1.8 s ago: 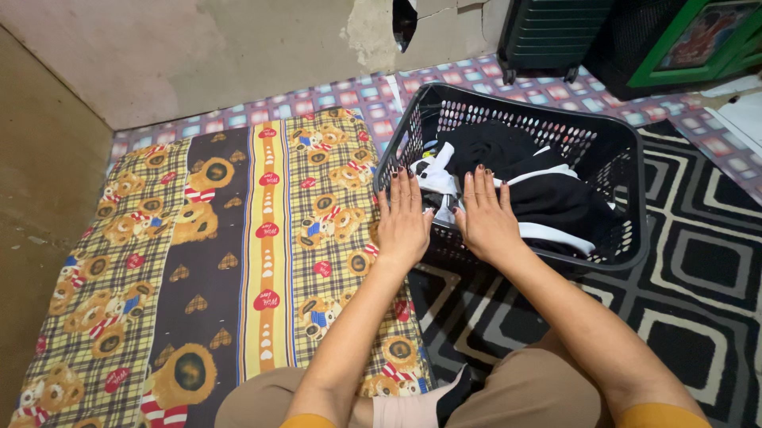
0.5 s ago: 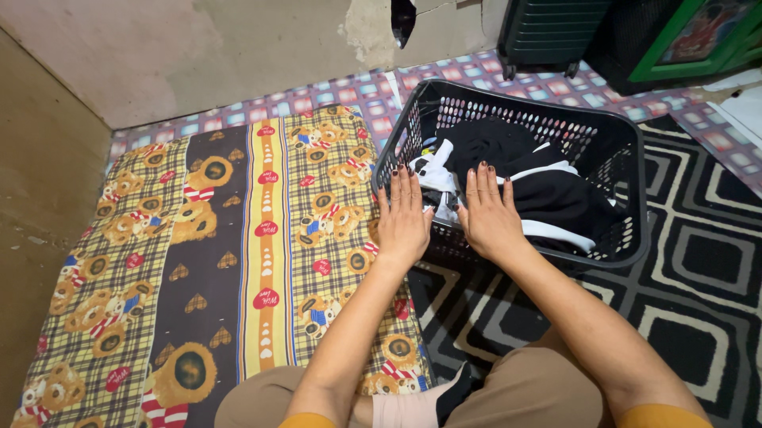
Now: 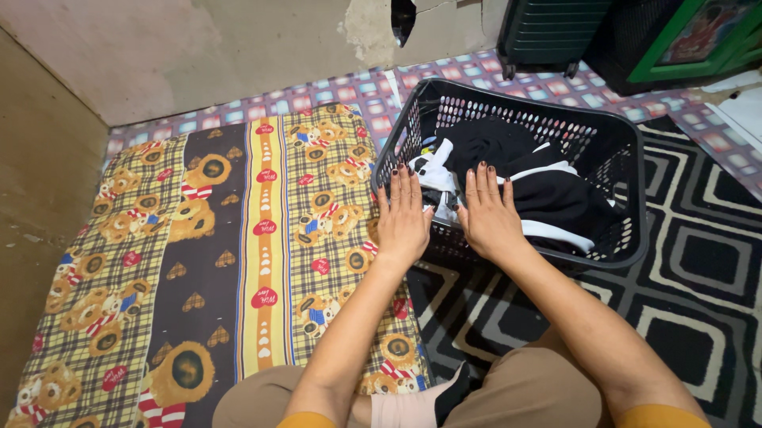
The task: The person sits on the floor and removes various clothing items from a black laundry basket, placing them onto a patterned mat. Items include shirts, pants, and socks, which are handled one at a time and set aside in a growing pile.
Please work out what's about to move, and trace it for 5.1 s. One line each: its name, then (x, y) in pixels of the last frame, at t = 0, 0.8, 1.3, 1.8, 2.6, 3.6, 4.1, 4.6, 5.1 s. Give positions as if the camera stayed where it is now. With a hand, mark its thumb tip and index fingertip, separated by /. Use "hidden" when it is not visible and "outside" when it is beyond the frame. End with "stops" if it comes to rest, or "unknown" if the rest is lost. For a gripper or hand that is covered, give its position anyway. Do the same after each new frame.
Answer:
black garment with white trim: (555, 204) (555, 204) (530, 194) (527, 138) (209, 148) (277, 168) stops
plain black garment: (488, 141) (488, 141) (488, 141) (488, 141) (488, 141) (488, 141) (482, 152) (485, 102) (298, 96)
left hand: (433, 210)/(411, 172) (430, 204)/(434, 163) (445, 208)/(446, 164) (469, 224)/(435, 152) (193, 168)/(148, 152) (341, 201)/(310, 173) (419, 184)/(398, 152) (423, 187)/(397, 149) (334, 164)/(310, 133)
right hand: (458, 209)/(473, 171) (506, 199)/(502, 158) (524, 210)/(525, 190) (569, 119)/(577, 86) (339, 192)/(341, 161) (452, 159)/(456, 134) (481, 176)/(488, 165) (523, 94)/(535, 77) (394, 30)/(369, 18)

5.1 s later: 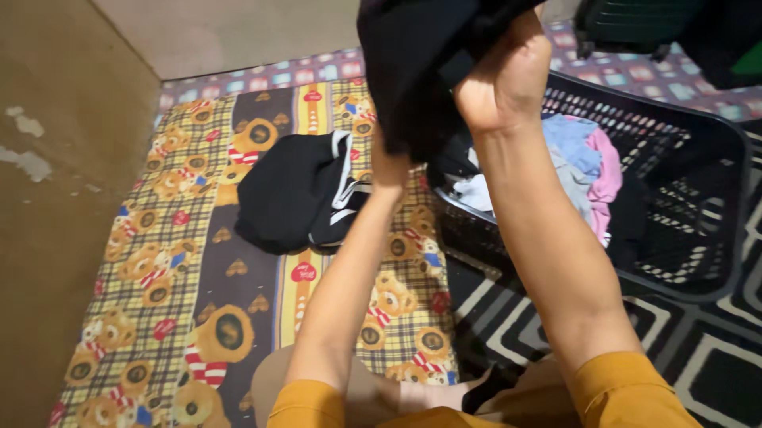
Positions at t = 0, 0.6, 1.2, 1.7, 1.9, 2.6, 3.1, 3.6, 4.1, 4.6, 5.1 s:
plain black garment: (429, 65) (277, 101) (285, 193) (377, 192) stops
gray printed shirt: (569, 190) (569, 190) (569, 190) (569, 190) (545, 175) (611, 106) (432, 107) (287, 194) (279, 196) stops
light blue garment: (571, 143) (571, 143) (571, 143) (571, 143) (571, 143) (571, 143) (571, 143) (571, 143) (571, 143) (571, 143) (551, 167)
left hand: (404, 138)/(384, 102) (242, 135)/(218, 107) (380, 165)/(367, 141) (497, 201)/(490, 159) (487, 211)/(489, 176) (525, 190)/(500, 135) (418, 138)/(397, 117) (309, 185)/(275, 163) (460, 171)/(451, 144) (502, 204)/(493, 189) (498, 211)/(491, 194)
right hand: outside (373, 56)/(373, 30) (499, 123)/(502, 101) (554, 179)/(567, 149) (529, 214)/(539, 173) (656, 97)/(670, 83) (512, 103)/(500, 93) (461, 121)/(461, 102) (580, 131)/(582, 114) (547, 187)/(547, 151) (560, 170)/(569, 165)

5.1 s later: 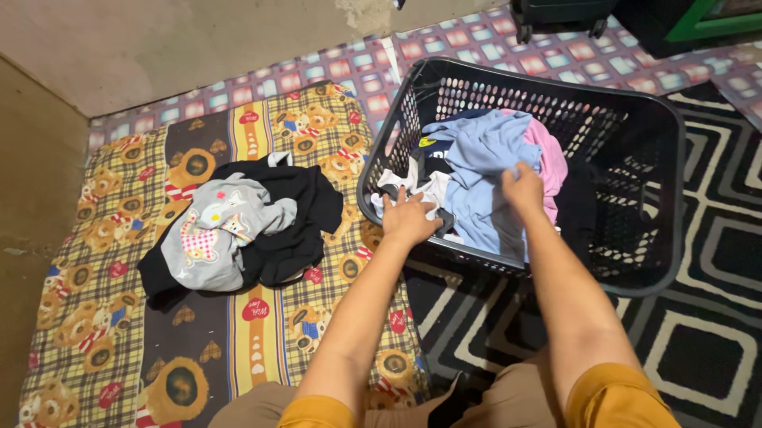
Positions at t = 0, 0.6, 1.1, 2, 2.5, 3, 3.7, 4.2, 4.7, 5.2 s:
light blue garment: (488, 172) (527, 150) (469, 108) (235, 222) (230, 267) stops
pink garment: (549, 164) (549, 164) (549, 164) (549, 164) (549, 164) (518, 177) (519, 144) (461, 117) (252, 160) (252, 211)
left hand: (441, 224)/(434, 206) (481, 190)/(445, 157) (397, 100)/(447, 87) (272, 193)/(262, 192) (414, 179)/(397, 160) (441, 193)/(429, 171) (483, 215)/(440, 158) (386, 118)/(412, 104) (214, 175)/(193, 170) (354, 191)/(326, 173)
right hand: (505, 169)/(514, 163) (619, 85)/(569, 62) (516, 129)/(529, 103) (372, 174)/(364, 142) (511, 161)/(503, 133) (516, 190)/(524, 162) (561, 97)/(553, 71) (515, 109)/(508, 72) (402, 145)/(397, 113) (447, 140)/(441, 116)

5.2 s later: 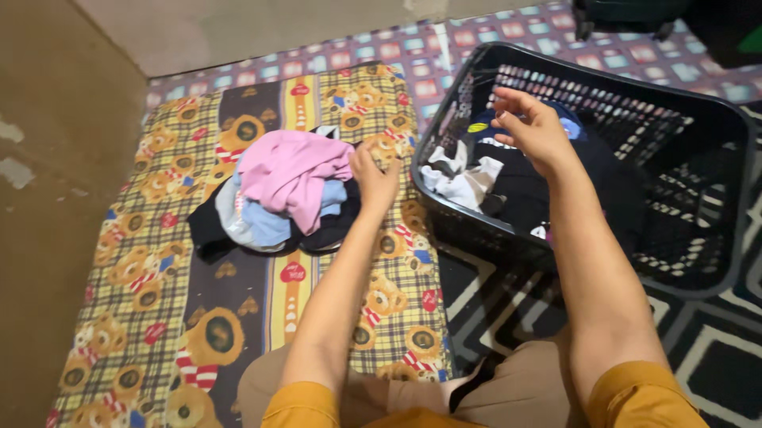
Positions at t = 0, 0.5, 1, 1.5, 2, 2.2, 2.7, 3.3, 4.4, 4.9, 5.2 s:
white ankle sock: (467, 190) (467, 190) (471, 185) (450, 140) (381, 205) (385, 230) (381, 252) stops
gray and white sock: hidden hidden hidden hidden (457, 173) (461, 175) (472, 171) (460, 163) (406, 168) (395, 250) (395, 250)
white sock with gray sole: hidden hidden hidden hidden hidden hidden hidden hidden hidden (463, 158) (443, 178)
left hand: (397, 161)/(373, 140) (484, 179)/(479, 150) (445, 168)/(452, 146) (435, 177)/(417, 145) (374, 212)/(364, 194) (384, 227)/(364, 207) (400, 213)/(385, 195) (428, 190)/(416, 172) (351, 216)/(345, 211) (351, 211)/(347, 206) (374, 199)/(371, 193)
right hand: (501, 117)/(498, 93) (554, 166)/(554, 149) (494, 187)/(484, 170) (473, 129)/(473, 124) (460, 173)/(454, 168) (476, 188)/(470, 188) (477, 156)/(462, 148) (479, 131)/(476, 113) (416, 149)/(406, 134) (411, 170)/(399, 156) (452, 169)/(444, 159)

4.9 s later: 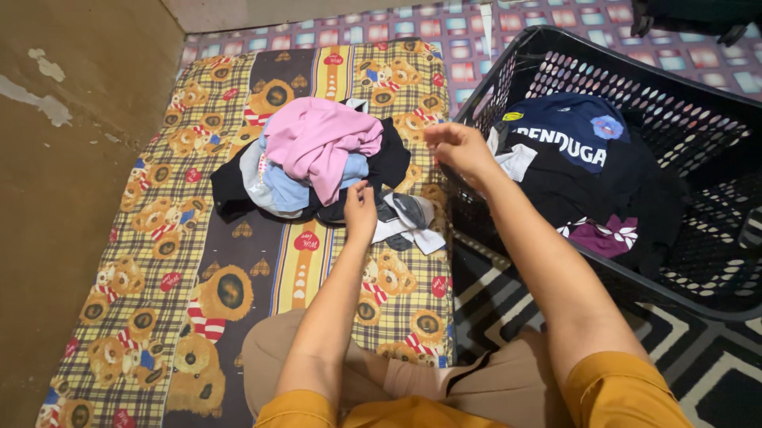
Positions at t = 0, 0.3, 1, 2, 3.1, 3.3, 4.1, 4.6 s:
white sock with gray sole: (494, 145) (470, 164) (475, 158) (408, 199) (406, 216) (406, 216) hidden hidden
white sock with dark patches: hidden hidden hidden (482, 177) (471, 129) (438, 134) (393, 193) (412, 209)
left hand: (370, 188)/(366, 183) (394, 178)/(392, 172) (409, 177)/(407, 169) (407, 200)/(390, 174) (396, 193)/(380, 171) (385, 172)/(377, 160) (351, 172)/(353, 164) (407, 216)/(403, 191)
right hand: (437, 152)/(427, 135) (480, 155)/(473, 145) (491, 145)/(489, 137) (466, 148)/(459, 138) (488, 122)/(486, 113) (461, 127)/(457, 119) (401, 172)/(394, 164) (433, 209)/(426, 199)

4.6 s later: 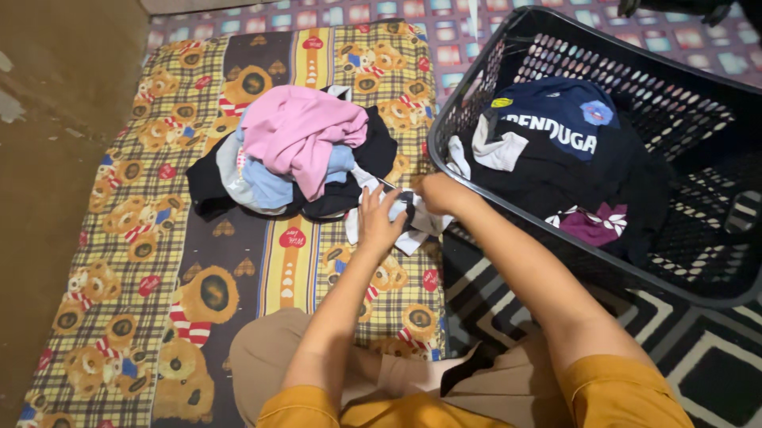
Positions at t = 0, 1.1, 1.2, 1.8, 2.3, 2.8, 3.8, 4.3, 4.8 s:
white sock with dark patches: (411, 212) (395, 211) (399, 223) (399, 223) (399, 223) (399, 223) hidden hidden hidden
white and light gray sock: (497, 146) (497, 146) (497, 146) (506, 155) (502, 133) (410, 158) (400, 198) (405, 215) (398, 212)
small white sock: (457, 157) (457, 157) (457, 157) (457, 157) (457, 157) (457, 157) (457, 157) (457, 156) (419, 119)
left hand: (403, 215)/(398, 190) (379, 235)/(376, 204) (384, 220)/(377, 192) (449, 186)/(439, 157) (438, 188)/(423, 154) (386, 174)/(351, 142) (392, 214)/(376, 186) (408, 245)/(394, 229) (360, 206)/(353, 197)
right hand: (430, 206)/(421, 197) (413, 207)/(405, 195) (411, 196)/(401, 180) (505, 162)/(517, 132) (499, 125)/(500, 123) (421, 138)/(413, 130) (459, 136)/(453, 131) (455, 167)/(454, 164) (431, 127)/(422, 112)

